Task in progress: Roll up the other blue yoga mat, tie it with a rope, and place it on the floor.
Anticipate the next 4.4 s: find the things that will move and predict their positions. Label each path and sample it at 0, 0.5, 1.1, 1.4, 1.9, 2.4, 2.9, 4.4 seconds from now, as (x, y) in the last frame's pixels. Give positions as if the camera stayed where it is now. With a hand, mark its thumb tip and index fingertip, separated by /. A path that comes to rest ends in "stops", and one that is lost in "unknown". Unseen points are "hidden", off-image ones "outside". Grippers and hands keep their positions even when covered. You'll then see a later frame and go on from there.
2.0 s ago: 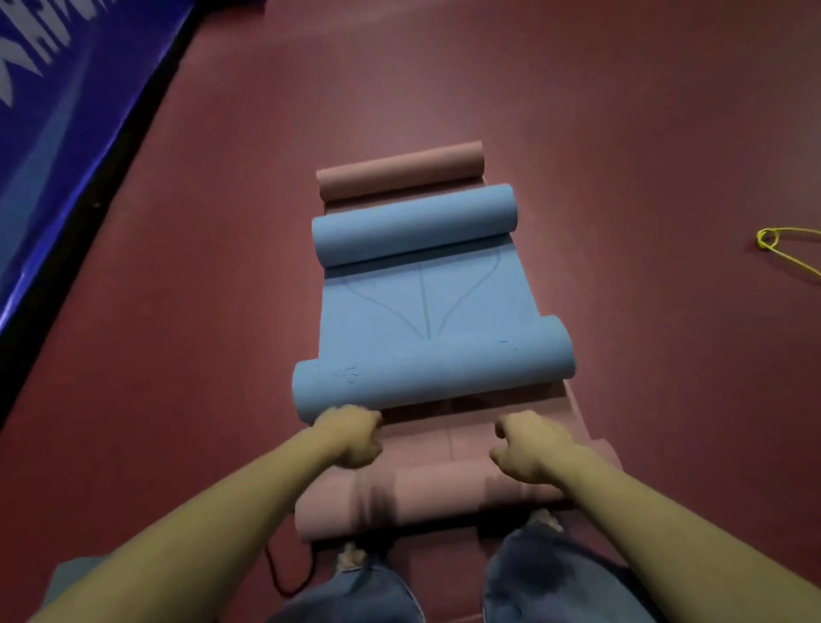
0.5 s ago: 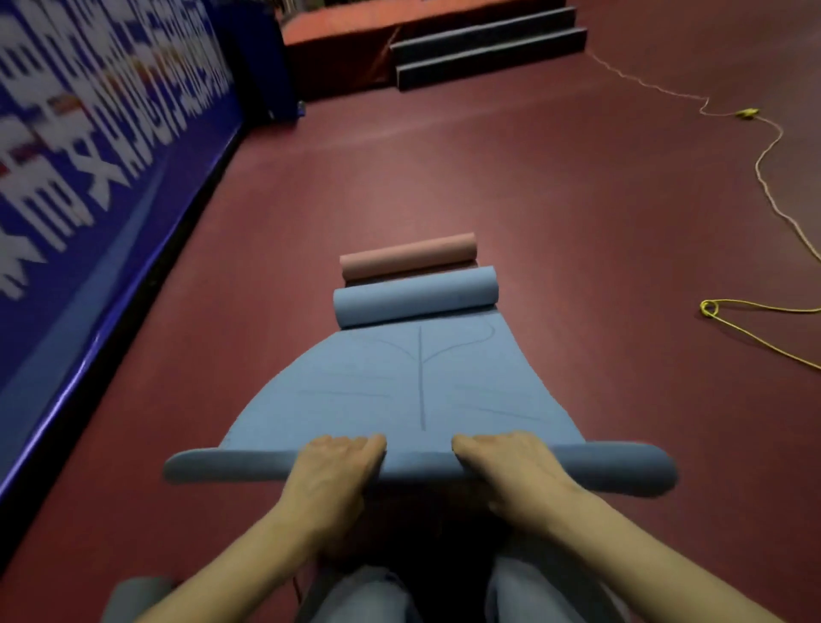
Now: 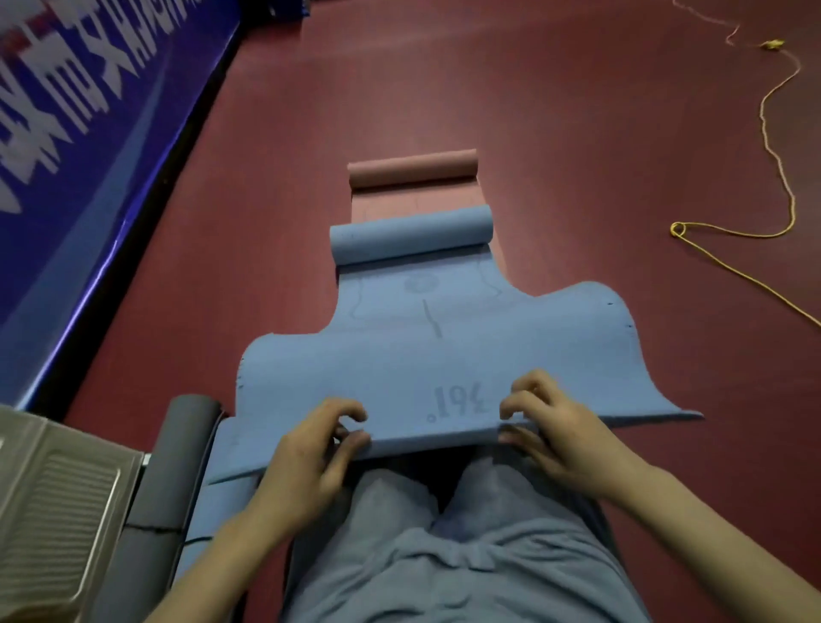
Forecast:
blue yoga mat: (434, 349) (434, 350) (433, 352) (432, 360) (437, 364) (438, 357) (440, 375) (440, 352)
left hand: (363, 434)/(367, 422) (383, 455)/(359, 445) (369, 430)/(367, 432) (363, 429)/(352, 437) (376, 429)/(359, 442) (377, 431)/(360, 435) (370, 434)/(364, 447) (391, 437)/(380, 405)
right hand: (505, 429)/(506, 414) (485, 430)/(507, 422) (498, 415)/(500, 417) (497, 414)/(502, 409) (489, 444)/(509, 422) (492, 399)/(506, 407) (499, 421)/(507, 422) (476, 420)/(500, 391)

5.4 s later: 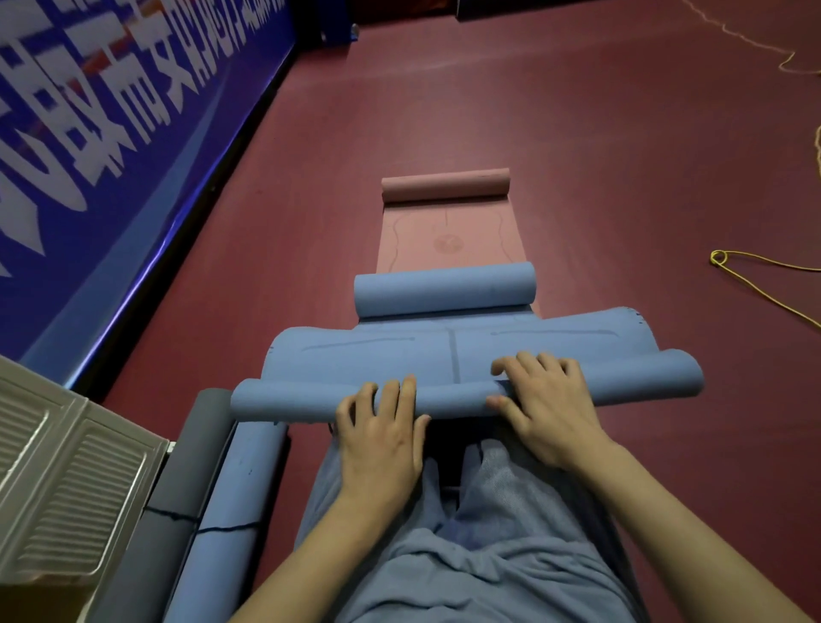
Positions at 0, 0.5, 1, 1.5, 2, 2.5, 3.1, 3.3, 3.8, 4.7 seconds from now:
blue yoga mat: (455, 360) (455, 348) (456, 370) (455, 358) (453, 345) (453, 374) (453, 365) (453, 355) (447, 382) (447, 359)
left hand: (419, 423)/(405, 386) (406, 397)/(410, 372) (408, 422)/(416, 401) (407, 416)/(414, 397) (418, 386)/(424, 363) (403, 445)/(418, 429) (408, 430)/(412, 384) (412, 412)/(420, 386) (409, 444)/(421, 418) (419, 405)/(423, 374)
right hand: (490, 393)/(500, 381) (485, 359)/(504, 375) (469, 501)/(490, 418) (458, 456)/(485, 385) (465, 394)/(475, 362) (485, 509)/(489, 415) (482, 443)/(477, 384) (478, 401)/(469, 364) (466, 521)/(479, 423) (456, 413)/(455, 357)

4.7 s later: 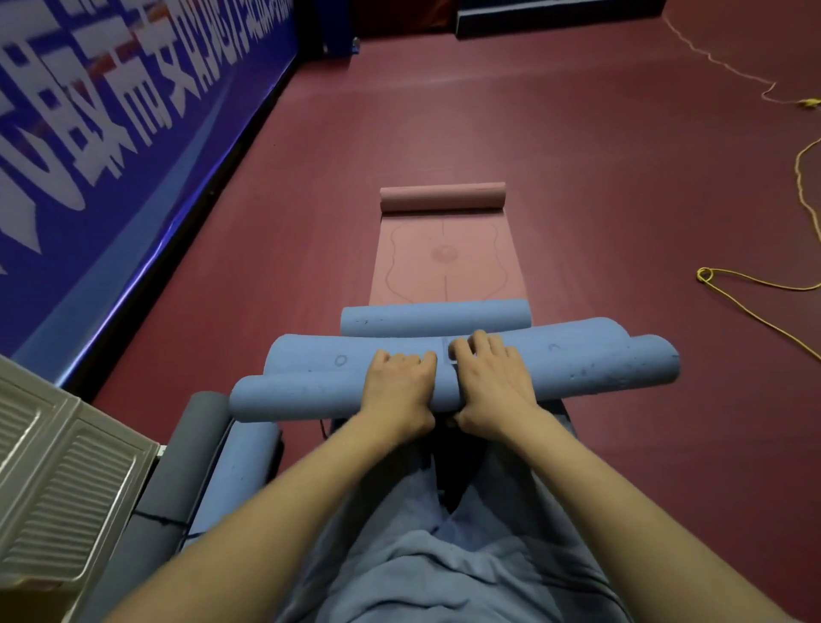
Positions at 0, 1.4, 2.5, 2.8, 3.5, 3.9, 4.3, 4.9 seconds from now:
blue yoga mat: (446, 365) (443, 363) (444, 375) (444, 369) (446, 383) (447, 377) (447, 363) (449, 392)
left hand: (419, 409)/(423, 379) (421, 418)/(419, 379) (419, 440)/(421, 376) (419, 420)/(420, 375) (423, 448)/(421, 403) (420, 412)/(417, 372) (425, 432)/(408, 337) (405, 442)/(408, 405)
right hand: (455, 417)/(454, 363) (441, 421)/(453, 362) (458, 447)/(455, 369) (445, 441)/(445, 352) (485, 500)/(482, 393) (466, 455)/(471, 352) (458, 421)/(457, 334) (468, 459)/(474, 377)

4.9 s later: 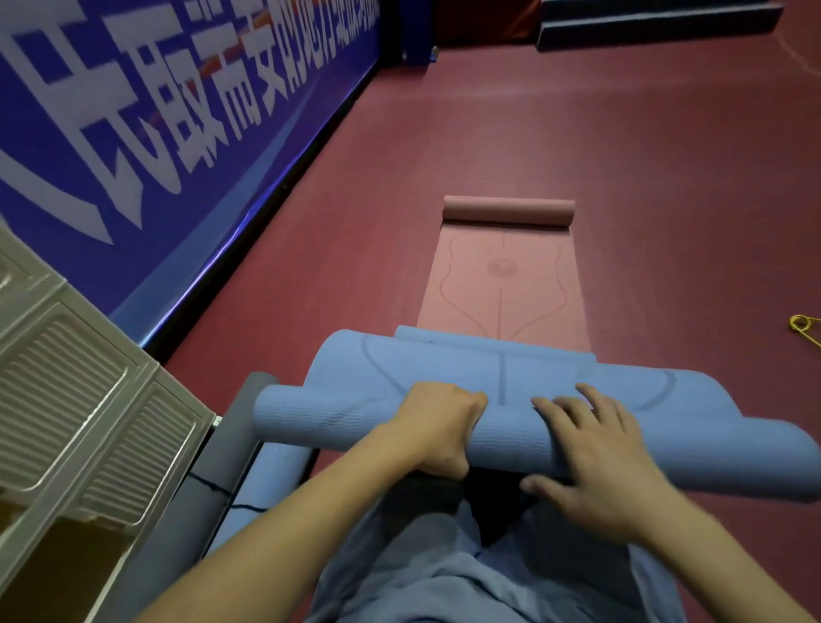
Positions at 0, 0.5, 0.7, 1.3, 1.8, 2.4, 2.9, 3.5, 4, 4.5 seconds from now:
blue yoga mat: (511, 414) (512, 391) (504, 382) (516, 389) (519, 406) (508, 380) (512, 397) (515, 398) (504, 373) (518, 416)
left hand: (458, 457)/(466, 420) (474, 433)/(478, 365) (474, 409)/(466, 373) (471, 419)/(474, 377) (482, 457)/(481, 388) (477, 428)/(477, 351) (475, 438)/(479, 381) (493, 436)/(508, 333) (480, 435)/(477, 342) (465, 468)/(475, 405)
right hand: (526, 487)/(538, 402) (517, 482)/(542, 383) (502, 420)/(529, 342) (525, 441)/(538, 372) (555, 510)/(556, 392) (531, 437)/(530, 344) (531, 457)/(548, 379) (536, 479)/(559, 360) (524, 431)/(538, 341) (529, 473)/(542, 401)

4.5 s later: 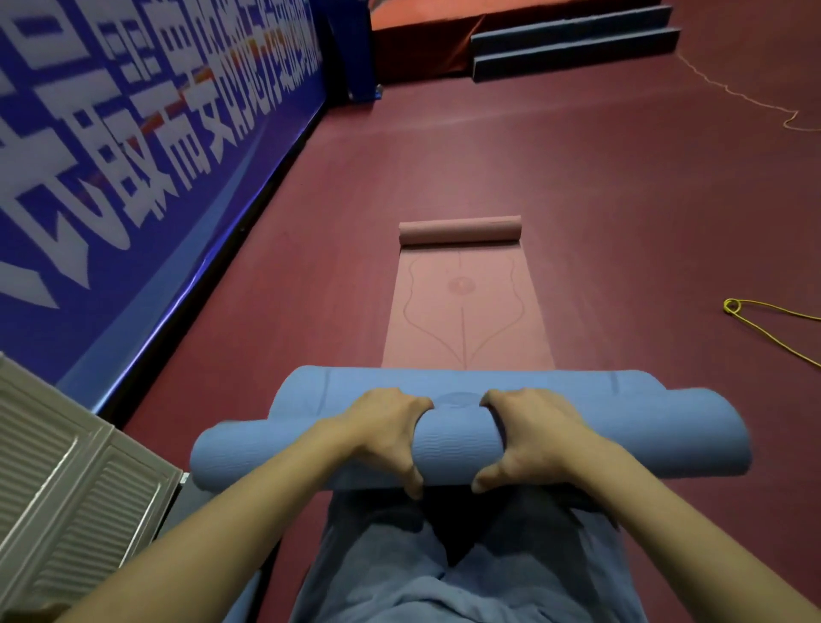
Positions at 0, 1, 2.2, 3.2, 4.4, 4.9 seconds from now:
blue yoga mat: (463, 430) (451, 385) (459, 404) (465, 423) (462, 415) (460, 407)
left hand: (418, 488)/(425, 425) (418, 458)/(413, 367) (425, 436)/(433, 362) (416, 475)/(427, 407) (423, 475)/(415, 405) (429, 463)/(445, 376)
right hand: (473, 484)/(485, 413) (464, 385)/(497, 343) (517, 392)/(524, 361) (506, 432)/(526, 391) (493, 396)/(543, 410) (498, 407)/(537, 393)

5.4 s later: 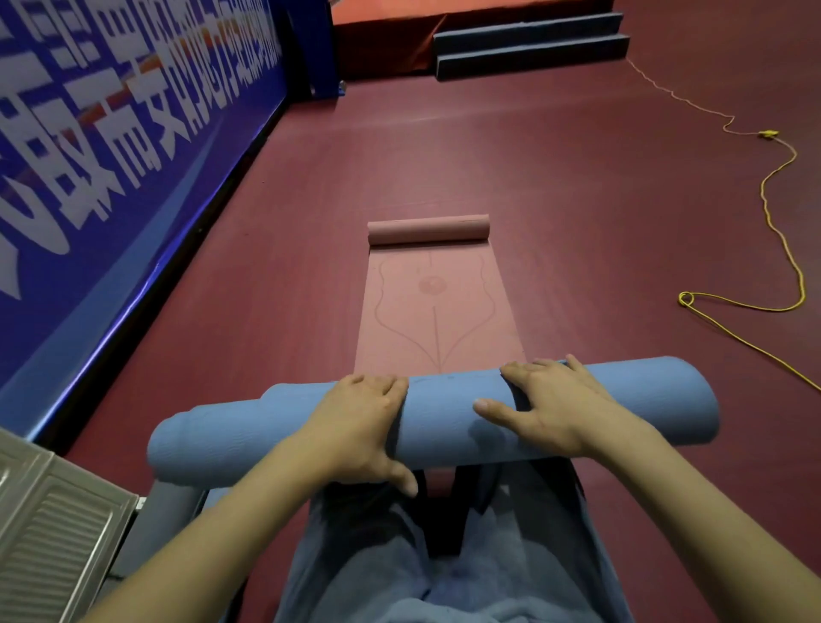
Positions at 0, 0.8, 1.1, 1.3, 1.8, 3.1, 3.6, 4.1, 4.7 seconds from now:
blue yoga mat: (437, 420) (451, 420) (452, 403) (449, 405) (449, 401) (460, 389) (469, 439) (465, 400) (463, 439)
left hand: (418, 486)/(407, 387) (410, 510)/(410, 439) (412, 444)/(415, 379) (425, 464)/(405, 395) (410, 469)/(406, 396) (402, 463)/(411, 379) (400, 493)/(434, 414) (428, 436)/(426, 353) (396, 481)/(431, 403)
right hand: (481, 403)/(509, 404) (480, 414)/(507, 406) (514, 408)/(534, 391) (498, 400)/(524, 386) (485, 365)/(535, 391) (512, 345)/(537, 371) (520, 374)/(544, 386) (537, 351)/(541, 361) (521, 386)/(536, 389)

